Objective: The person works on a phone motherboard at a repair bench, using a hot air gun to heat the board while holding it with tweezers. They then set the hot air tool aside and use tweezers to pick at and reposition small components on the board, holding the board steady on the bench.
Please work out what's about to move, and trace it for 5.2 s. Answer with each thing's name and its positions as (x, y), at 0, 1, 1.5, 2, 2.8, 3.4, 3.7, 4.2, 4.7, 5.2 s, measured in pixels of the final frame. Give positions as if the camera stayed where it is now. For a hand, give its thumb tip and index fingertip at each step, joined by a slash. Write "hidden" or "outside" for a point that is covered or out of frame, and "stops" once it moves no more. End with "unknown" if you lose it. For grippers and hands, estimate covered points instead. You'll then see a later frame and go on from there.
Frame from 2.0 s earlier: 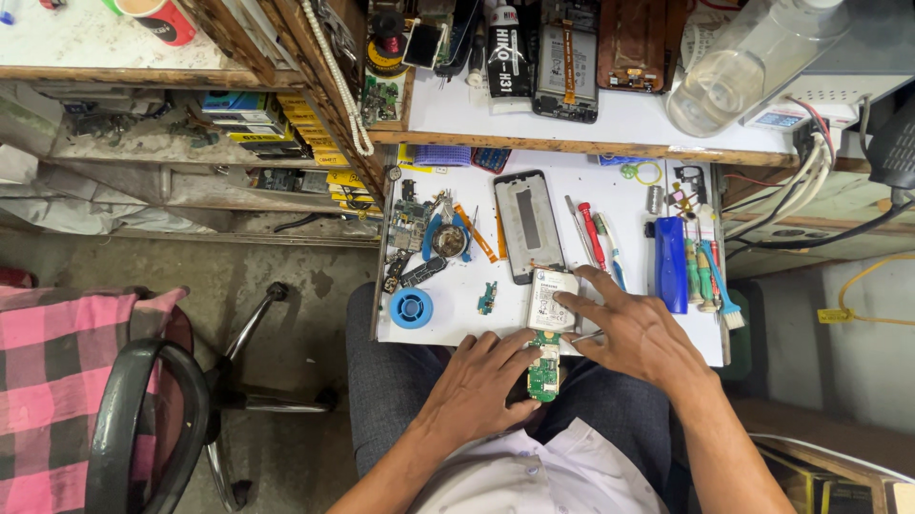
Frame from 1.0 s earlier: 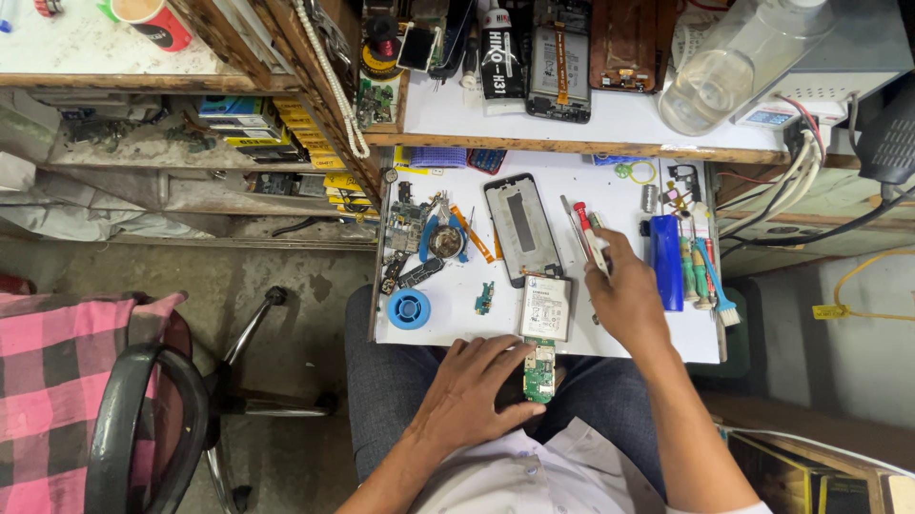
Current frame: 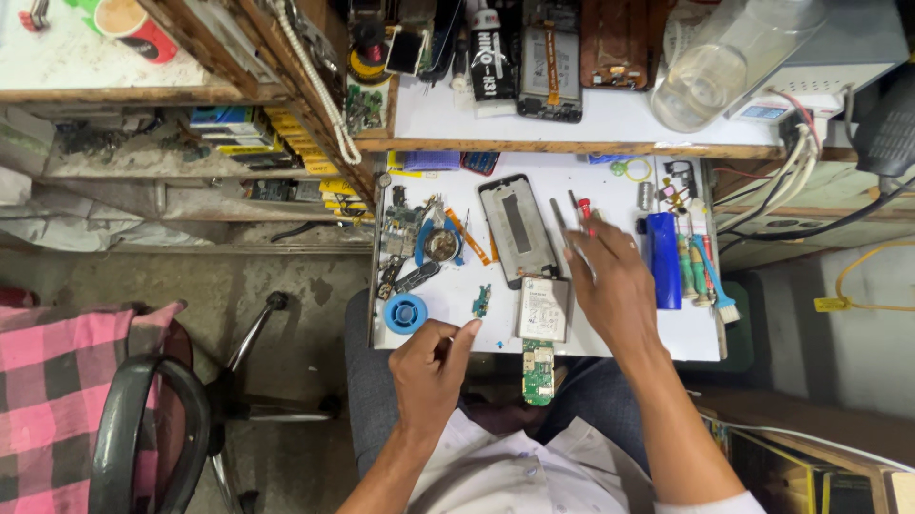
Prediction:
black and yellow hot air gun: (892, 126) outside outside outside outside (876, 375) (740, 380) (620, 363) (599, 353) (575, 343)
left hand: (473, 325)/(459, 323) (492, 368)/(489, 353) (476, 365)/(467, 367) (469, 360)/(465, 355) (473, 348)/(470, 347) (475, 331)/(472, 331) (476, 323)/(472, 323) (473, 326)/(470, 323) (464, 258)/(461, 251) (491, 225)/(492, 213)
right hand: (572, 252)/(571, 230) (884, 126)/outside (897, 122)/outside (885, 112)/outside outside (797, 375)/(852, 358) (684, 385)/(703, 360) (585, 363)/(591, 352) (556, 346)/(571, 327) (539, 337)/(547, 317)

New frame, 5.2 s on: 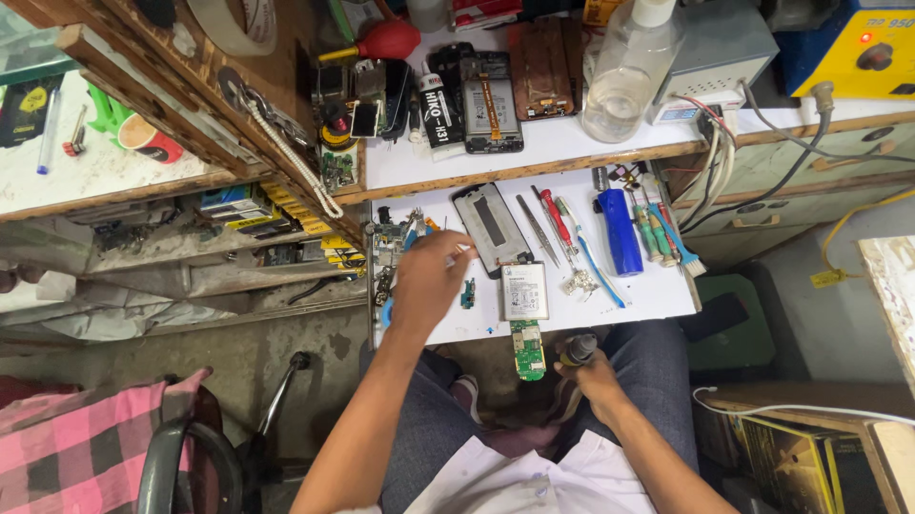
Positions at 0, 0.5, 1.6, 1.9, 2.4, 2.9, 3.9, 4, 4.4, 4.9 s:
black and yellow hot air gun: (576, 353) (570, 357) hidden hidden (570, 361) (548, 365) (539, 361) (541, 361) (539, 360) (535, 353)
metal tweezers: (536, 230) (544, 242) (666, 337) (647, 316) (461, 352) (461, 365) (461, 362) (461, 361) (459, 357) (471, 343)
left hand: (470, 251)/(470, 241) (527, 235)/(531, 234) (658, 352)/(646, 338) (643, 327)/(639, 310) (462, 359)/(472, 340) (458, 385)/(459, 374) (431, 365)/(438, 367) (434, 366)/(437, 363) (450, 369)/(441, 356) (454, 357)/(439, 343)
right hand: (542, 353)/(547, 333) (538, 361)/(541, 342) (586, 356)/(596, 328) (577, 356)/(580, 324) (539, 367)/(544, 341) (527, 359)/(527, 349) (517, 359)/(522, 333) (519, 362)/(522, 342) (519, 358)/(523, 335) (528, 351)/(531, 331)

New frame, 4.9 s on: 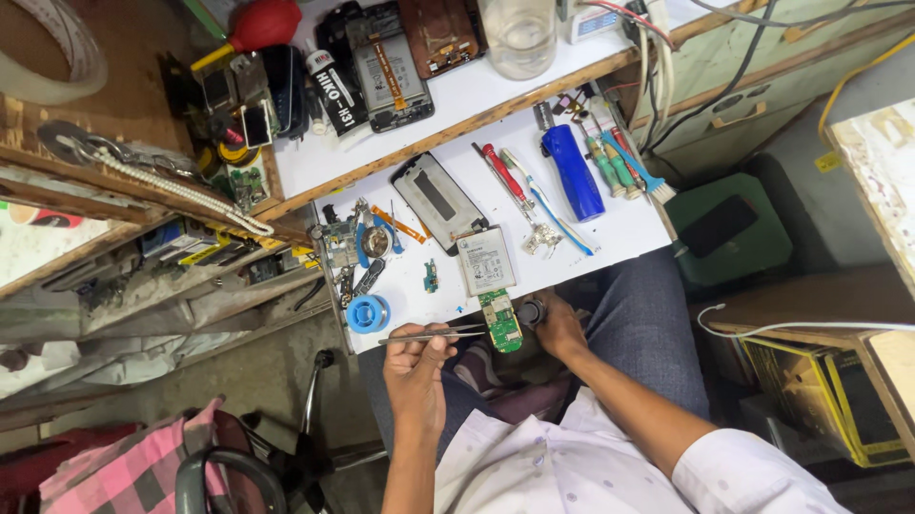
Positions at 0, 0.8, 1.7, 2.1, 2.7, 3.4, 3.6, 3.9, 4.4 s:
left hand: (440, 339)/(424, 329) (449, 340)/(431, 333) (442, 337)/(429, 329) (450, 336)/(433, 323) (465, 337)/(445, 329) (468, 331)/(447, 323) stops
right hand: (523, 311)/(522, 290) (511, 322)/(507, 294) stops

